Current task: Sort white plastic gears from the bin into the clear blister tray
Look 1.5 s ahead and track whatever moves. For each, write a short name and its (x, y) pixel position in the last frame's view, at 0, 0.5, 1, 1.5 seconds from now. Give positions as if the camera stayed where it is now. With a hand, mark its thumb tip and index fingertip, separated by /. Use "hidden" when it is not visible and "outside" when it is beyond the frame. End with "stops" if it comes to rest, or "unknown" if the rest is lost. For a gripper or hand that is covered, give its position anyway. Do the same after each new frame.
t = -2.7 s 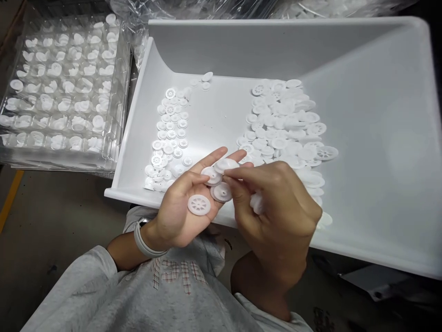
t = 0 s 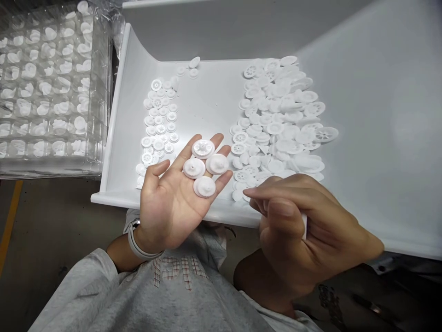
handful of white plastic gears: (205, 166) (209, 168) (214, 173) (210, 173)
handful of white plastic gears: (303, 224) (286, 217) (275, 209) (273, 208)
left hand: (172, 154)/(200, 134) (168, 154)/(205, 132) (178, 156)/(211, 132) (182, 158)/(207, 135)
right hand: (264, 190)/(245, 195) (245, 186)/(239, 182) (221, 184)/(238, 166) (220, 185)/(234, 168)

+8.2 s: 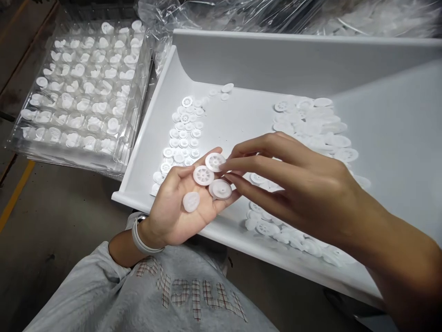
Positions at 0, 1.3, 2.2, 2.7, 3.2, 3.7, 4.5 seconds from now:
handful of white plastic gears: (207, 181) (197, 176) (199, 170) (203, 170) (198, 165) (198, 164) (206, 168)
left hand: (199, 160)/(224, 138) (191, 161)/(215, 145) (182, 158)/(206, 140) (186, 161)/(208, 142) (176, 157)/(198, 134) (174, 156)/(199, 134) (179, 158)/(202, 140)
right hand: (230, 174)/(223, 171) (248, 174)/(236, 165) (223, 208)/(203, 199) (216, 217)/(201, 205) (226, 192)/(218, 197) (238, 194)/(221, 195) (246, 196)/(252, 199)

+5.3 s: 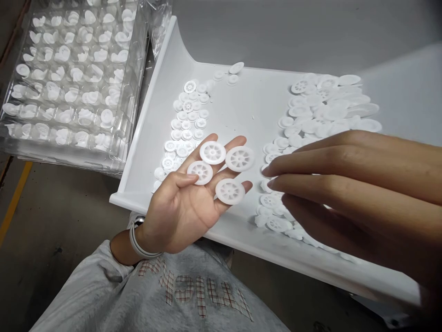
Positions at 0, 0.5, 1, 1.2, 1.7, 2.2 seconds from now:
handful of white plastic gears: (220, 169) (227, 175) (239, 185) (253, 203) (290, 242) (271, 229)
left hand: (199, 171)/(218, 133) (201, 170)/(230, 135) (194, 168)/(242, 133) (203, 184)/(258, 151) unknown
right hand: (273, 210)/(274, 204) (271, 195)/(273, 203) unknown

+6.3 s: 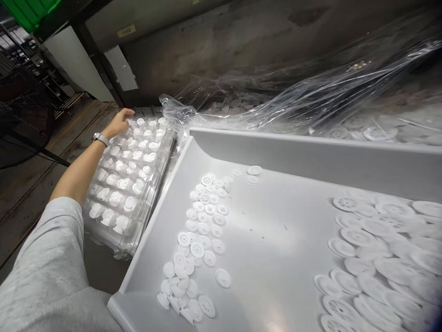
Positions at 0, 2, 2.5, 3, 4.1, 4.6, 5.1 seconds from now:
handful of white plastic gears: (211, 184) (211, 184) (211, 184) (211, 184) (201, 193) (205, 194) (203, 191)
left hand: (135, 115)/(134, 112) (137, 119)/(134, 118) (136, 118)/(134, 115) (111, 168)/(124, 160) outside outside outside

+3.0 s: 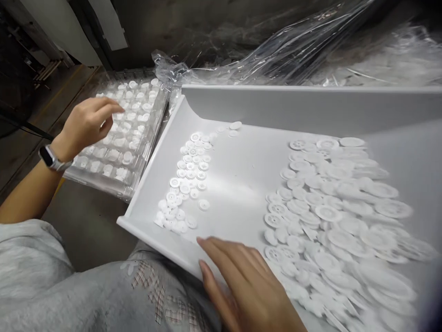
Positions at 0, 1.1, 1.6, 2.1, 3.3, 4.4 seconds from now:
handful of white plastic gears: (198, 142) (193, 151) (196, 152) (195, 149) (209, 139) (186, 240)
left hand: (113, 121)/(125, 115) (141, 236)/(149, 246) (141, 239)/(149, 247) (138, 241)/(146, 248) (126, 244)/(129, 251) (173, 196)/(203, 224)

